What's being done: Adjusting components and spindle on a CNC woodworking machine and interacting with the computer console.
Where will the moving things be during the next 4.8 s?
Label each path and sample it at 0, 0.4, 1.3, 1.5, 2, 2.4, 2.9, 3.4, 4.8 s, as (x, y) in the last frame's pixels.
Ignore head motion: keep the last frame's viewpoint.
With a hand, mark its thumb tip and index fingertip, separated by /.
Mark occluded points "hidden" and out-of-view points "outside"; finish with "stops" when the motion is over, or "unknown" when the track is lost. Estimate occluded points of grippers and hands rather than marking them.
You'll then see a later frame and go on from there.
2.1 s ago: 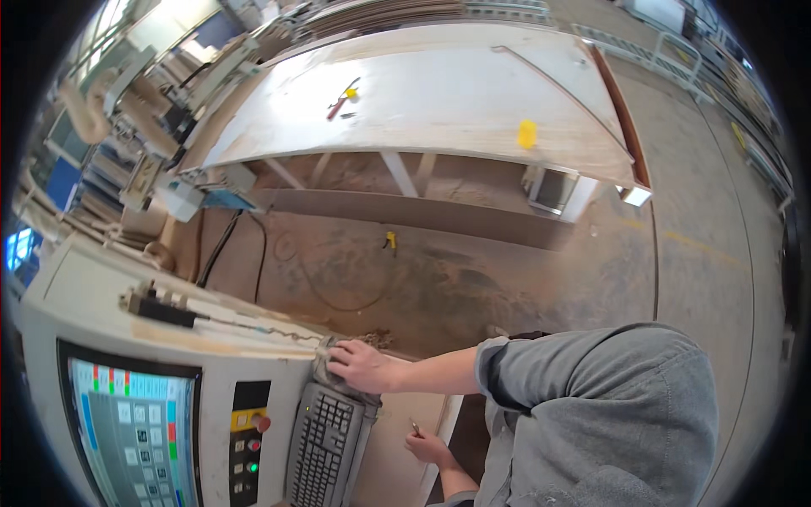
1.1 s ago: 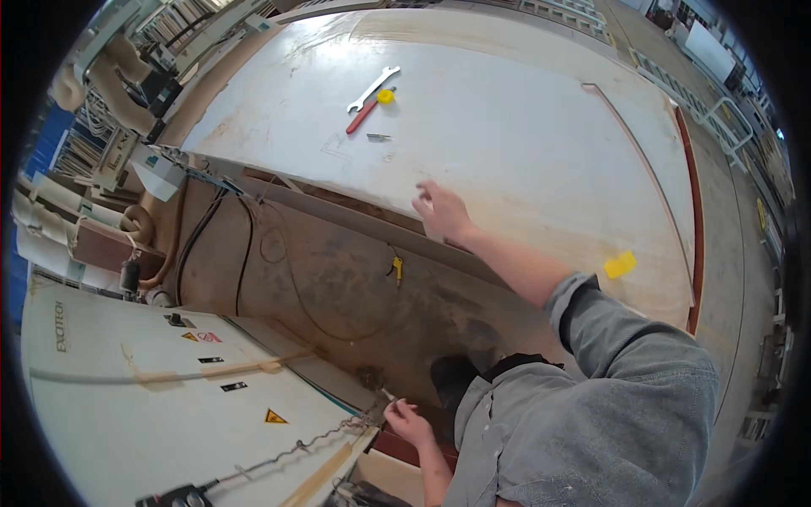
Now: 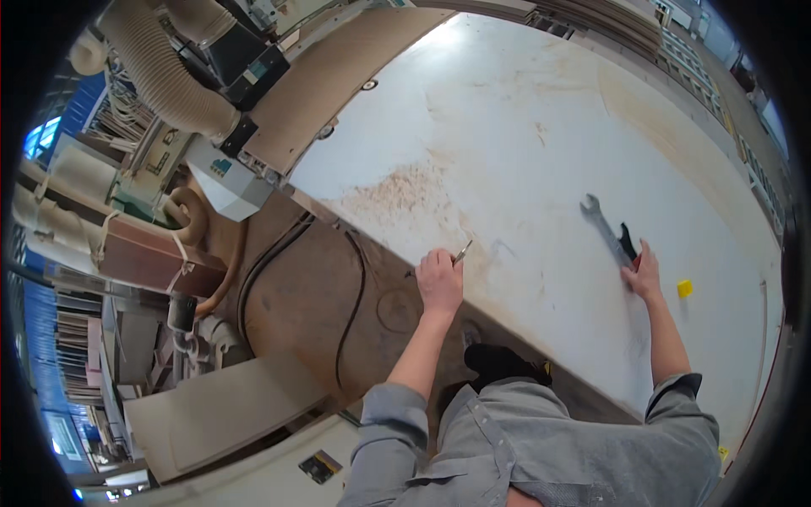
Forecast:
small metal router bit: (464, 250) (450, 200) hidden hidden hidden hidden hidden hidden hidden
silver open-ended wrench: (608, 236) (598, 243) (551, 207) stops
red-handled collet spanner: (634, 257) (611, 281) (518, 228) stops
left hand: (459, 262)/(452, 259) (447, 210)/(439, 203) (227, 203)/(218, 195) (220, 144)/(215, 138) (228, 131)/(228, 130) (227, 134)/(226, 131) (228, 134)/(226, 133) (226, 134)/(225, 132) (240, 137)/(216, 124)
right hand: (624, 270)/(637, 245) (599, 279)/(614, 273) (299, 116)/(303, 105) (250, 85)/(255, 81) (243, 94)/(246, 90) (238, 96)/(240, 88) (249, 96)/(252, 92) (247, 96)/(250, 94) (214, 87)/(218, 90)

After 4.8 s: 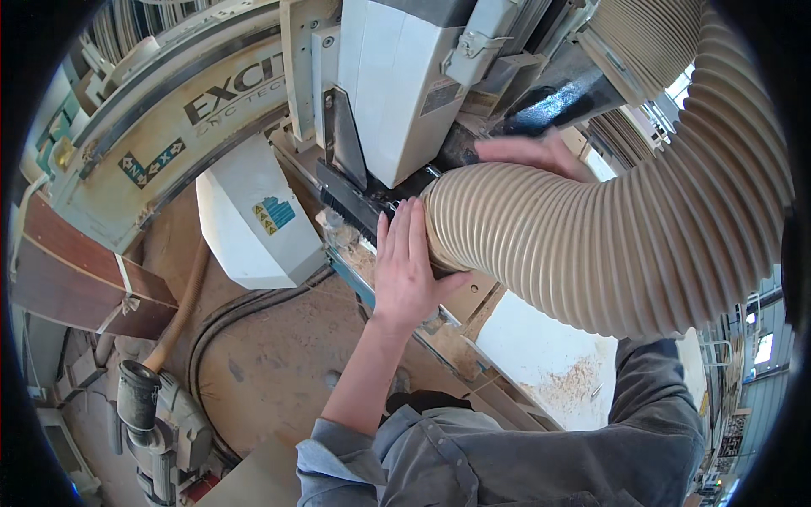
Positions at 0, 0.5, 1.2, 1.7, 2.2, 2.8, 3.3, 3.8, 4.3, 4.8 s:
black dust shoe with ribbed hose: (416, 228) (420, 223) (435, 228) (431, 234) (438, 233) (420, 251) (411, 231) (463, 262) (522, 315) (525, 294)
left hand: (464, 270)/(417, 200) (483, 262)/(426, 191) (485, 259)/(435, 219) (476, 277)/(418, 213) (433, 185)/(430, 174) (464, 157)/(468, 168) (469, 273)/(422, 181) (528, 309)/(478, 221) (551, 326)/(530, 278) (520, 307)/(508, 266)
right hand: (513, 143)/(482, 133) (490, 191)/(465, 182) (450, 153)/(445, 144) (466, 163)/(452, 160) (443, 153)/(430, 137) (452, 161)/(440, 146) (479, 161)/(455, 152) (574, 237)/(554, 220) (584, 313)/(581, 298) (583, 437)/(597, 437)

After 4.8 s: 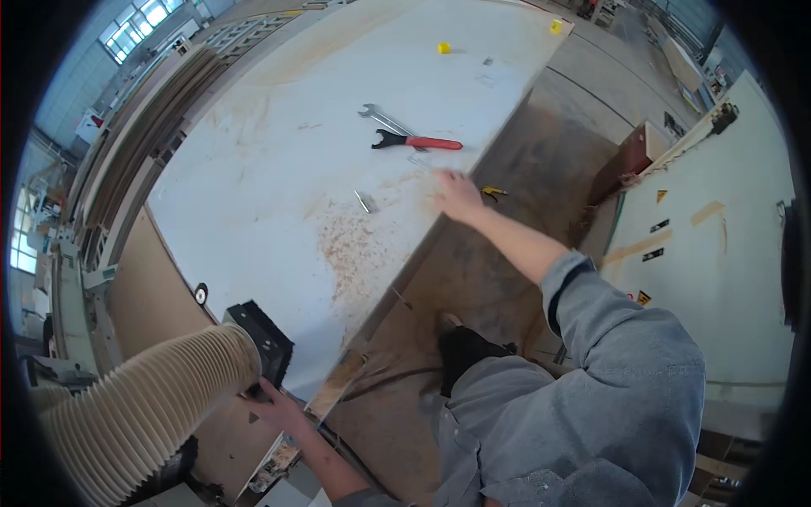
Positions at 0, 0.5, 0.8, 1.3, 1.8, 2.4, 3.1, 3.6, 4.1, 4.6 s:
silver open-ended wrench: (393, 125) (388, 129) (368, 158) (315, 487) outside outside outside outside outside outside
red-handled collet spanner: (418, 142) (412, 152) (411, 186) (362, 483) (273, 470) (262, 476) (219, 487) (269, 468) (244, 474) (245, 478)
black dust shoe with ribbed hose: (258, 347) (250, 397) stops
left hand: (261, 378)/(233, 393) (262, 402)/(236, 418) (310, 406)/(278, 421) (332, 478)/(344, 465) outside outside outside outside stops
right hand: (437, 195)/(439, 171) (402, 154)/(408, 149) (402, 199)/(409, 192) (362, 480)/(359, 470) (270, 479)/(271, 475) (259, 484)/(271, 480) (227, 492)/(221, 488) (270, 473)/(273, 468) (236, 488)/(247, 484) (238, 492)/(251, 488)

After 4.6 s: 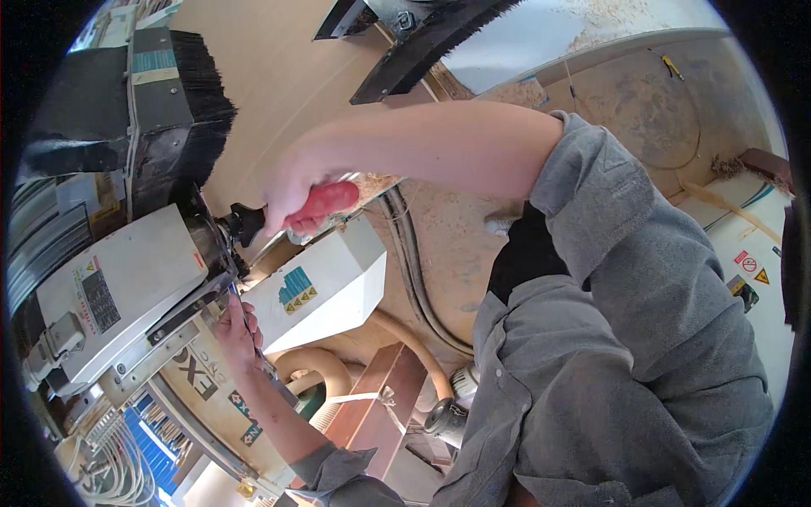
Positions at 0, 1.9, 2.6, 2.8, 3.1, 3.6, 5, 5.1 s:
silver open-ended wrench: (246, 328) (248, 294) (248, 294) (248, 294) (248, 294) (248, 294) (231, 268) (235, 265)
red-handled collet spanner: (291, 208) (302, 207) (314, 205) (314, 206) (321, 193) (299, 215) (281, 186) (291, 190)
left hand: (231, 295)/(249, 311) (275, 283)/(251, 285) (290, 194)/(310, 189) (284, 188)/(307, 193) (280, 167)/(305, 187) (285, 231)/(300, 226) (233, 279)/(234, 273) (235, 280)/(235, 272)
right hand: (267, 236)/(292, 231) (322, 219)/(344, 218) (313, 211)/(323, 218) (316, 209)/(335, 219) (326, 194)/(349, 201) (320, 221)/(345, 209) (286, 210)/(338, 159) (290, 214)/(342, 163)

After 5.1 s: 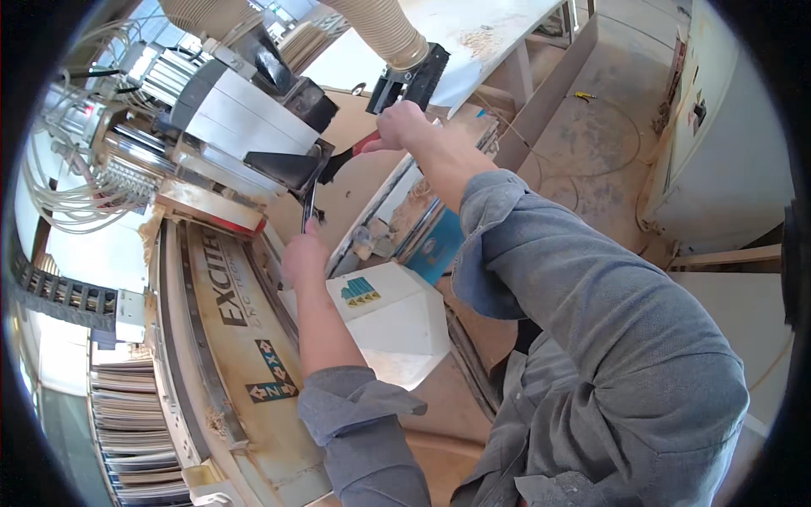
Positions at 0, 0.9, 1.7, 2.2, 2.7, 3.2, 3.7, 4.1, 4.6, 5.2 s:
silver open-ended wrench: (308, 218) (304, 219) (309, 217) (308, 212) (339, 201) (330, 207) (311, 236) stops
red-handled collet spanner: (364, 144) (362, 143) (365, 147) (349, 186) (345, 245) (377, 191) (361, 154) (364, 141) stops
black collet nut: hidden hidden hidden hidden hidden (320, 170) (321, 170) (323, 160) (324, 154) (326, 152)
left hand: (308, 216)/(302, 243) (309, 216)/(302, 243) (308, 216)/(301, 236) (314, 220)/(312, 245) (340, 192)/(352, 200) (326, 206)/(340, 208) (310, 229)/(326, 244) stops
right hand: (363, 153)/(392, 131) (365, 153)/(393, 130) (364, 153)/(388, 132) (353, 209)/(368, 208) (348, 263)/(349, 263) (395, 192)/(397, 203) (379, 155)/(388, 162) (384, 141)/(394, 144) (386, 139)/(389, 146) (393, 141)/(400, 146)

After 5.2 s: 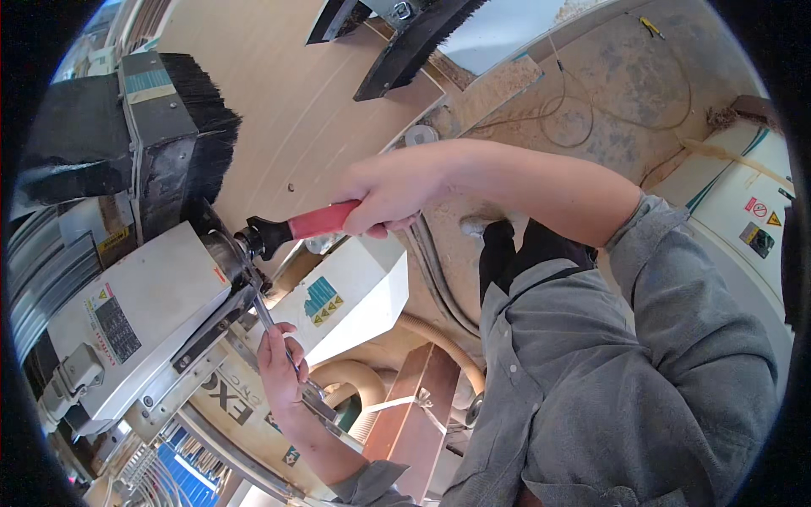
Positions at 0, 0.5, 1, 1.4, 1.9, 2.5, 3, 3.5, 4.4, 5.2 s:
silver open-ended wrench: (271, 330) (270, 328) (276, 325) (274, 327) (275, 327) (275, 324) (286, 321) (288, 319) (281, 326) (279, 323)
red-handled collet spanner: (312, 223) (315, 246) (320, 244) (312, 222) (307, 209) (307, 216) (313, 271) (323, 154) (318, 105) (318, 105)
left hand: (270, 326)/(292, 330) (270, 327)/(293, 330) (275, 322)/(298, 325) (273, 324)/(296, 327) (273, 323)/(296, 326) (276, 324)/(297, 327) (283, 317)/(308, 322) (283, 312)/(307, 316) (276, 321)/(300, 325) (276, 322)/(300, 324)
right hand: (358, 235)/(368, 237) (361, 270)/(369, 267) (367, 262)/(370, 259) (359, 235)/(369, 232) (344, 215)/(357, 212) (347, 226)/(357, 224) (354, 307)/(359, 292) (352, 180)/(357, 169) (261, 267)/(237, 235) (258, 265)/(228, 227)

